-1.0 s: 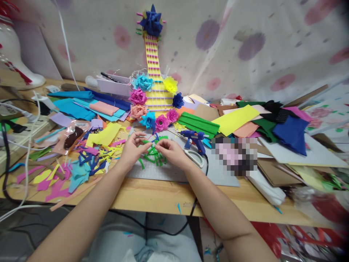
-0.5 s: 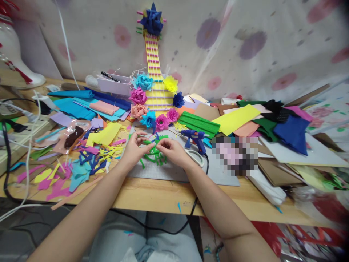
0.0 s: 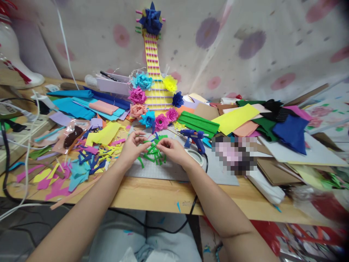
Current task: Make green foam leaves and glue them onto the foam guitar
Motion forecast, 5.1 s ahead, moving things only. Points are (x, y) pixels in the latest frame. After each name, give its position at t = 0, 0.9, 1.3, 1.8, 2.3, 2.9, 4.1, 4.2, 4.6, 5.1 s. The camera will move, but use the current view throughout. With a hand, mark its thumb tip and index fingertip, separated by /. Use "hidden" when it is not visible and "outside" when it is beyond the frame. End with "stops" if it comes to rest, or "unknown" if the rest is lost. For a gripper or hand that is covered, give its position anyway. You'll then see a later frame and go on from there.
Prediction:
green leaf sprig on thin wire: (149, 144) (146, 143) (147, 142) (146, 137) (149, 138) (150, 139) (148, 140) (148, 140) (150, 138) (149, 136)
right hand: (157, 146)/(158, 149) (167, 148)/(167, 150) (166, 147)/(166, 148) (159, 143)/(160, 142) (155, 146)/(154, 145) (154, 143)/(157, 146) (154, 144)/(158, 147) (154, 144)/(158, 147) (155, 143)/(158, 146) (155, 141)/(156, 144)

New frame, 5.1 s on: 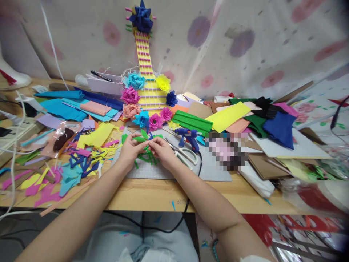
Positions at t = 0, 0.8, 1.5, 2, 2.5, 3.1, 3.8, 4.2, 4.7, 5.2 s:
green leaf sprig on thin wire: (143, 137) (150, 131) (147, 130) (149, 128) (136, 125) (149, 132) (153, 138) (144, 133) (125, 125) (144, 132)
left hand: (150, 142)/(141, 136) (157, 135)/(146, 133) (154, 135)/(142, 135) (157, 136)/(156, 135) (146, 130)/(143, 131) (152, 139)/(151, 143) (154, 145)/(151, 150) (147, 139)/(144, 144) (131, 130)/(128, 135) (149, 137)/(146, 141)
right hand: (148, 141)/(150, 144) (155, 136)/(157, 140) (153, 138)/(155, 140) (156, 136)/(158, 139) (152, 139)/(154, 137) (154, 139)/(156, 138) (152, 141)/(158, 137) (152, 141)/(158, 135) (153, 146)/(154, 142) (154, 146)/(153, 145)

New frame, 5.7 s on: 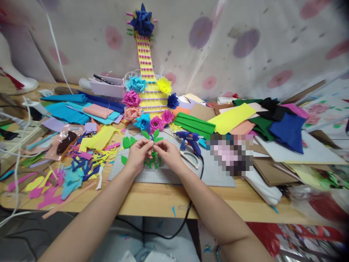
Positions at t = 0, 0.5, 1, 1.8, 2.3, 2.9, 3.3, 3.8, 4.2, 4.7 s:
blue hot glue gun: (189, 138) (189, 138) (189, 138) (187, 137) (171, 143) (170, 143) (169, 144) (169, 144) (169, 144) (174, 141)
left hand: (155, 142)/(152, 144) (153, 142)/(150, 145) (152, 140)/(147, 144) stops
right hand: (154, 146)/(154, 148) (153, 142)/(154, 146) (189, 153)/(200, 161) (182, 144)/(181, 144) (168, 150)/(168, 150) (167, 151)/(168, 149) (167, 151)/(168, 149) (167, 151)/(167, 149) (167, 151)/(168, 150) (172, 147)/(173, 145)

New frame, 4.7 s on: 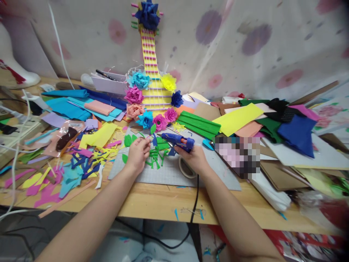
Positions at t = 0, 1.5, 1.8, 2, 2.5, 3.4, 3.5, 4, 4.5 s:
green leaf sprig on thin wire: (150, 132) (155, 139) (155, 139) (158, 136) stops
blue hot glue gun: (178, 140) (195, 139) stops
left hand: (151, 139)/(147, 143) (160, 145)/(156, 147) (162, 146)/(158, 148) stops
right hand: (176, 147)/(177, 145) (157, 136)/(158, 123) (153, 140)/(150, 132) (157, 135)/(157, 127) (159, 140)/(158, 132) stops

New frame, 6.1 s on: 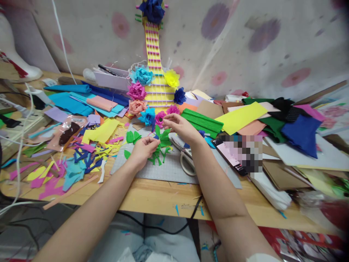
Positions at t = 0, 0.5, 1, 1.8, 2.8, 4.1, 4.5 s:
right hand: (162, 120)/(164, 120) (155, 128)/(158, 121) (155, 132)/(157, 123) (155, 134)/(156, 124) (154, 133)/(159, 125) stops

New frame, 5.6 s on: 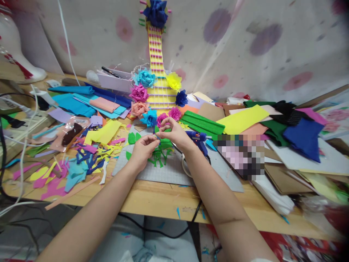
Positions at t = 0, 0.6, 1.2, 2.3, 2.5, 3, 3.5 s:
blue hot glue gun: (198, 138) (198, 138) (198, 138) (195, 139) (195, 138) (198, 135) (183, 140)
right hand: (156, 135)/(163, 125) (156, 131)/(162, 126) (156, 133)/(163, 125) (206, 151)/(204, 141) (193, 146)/(193, 144) (194, 142)/(192, 141) (181, 147)/(180, 146)

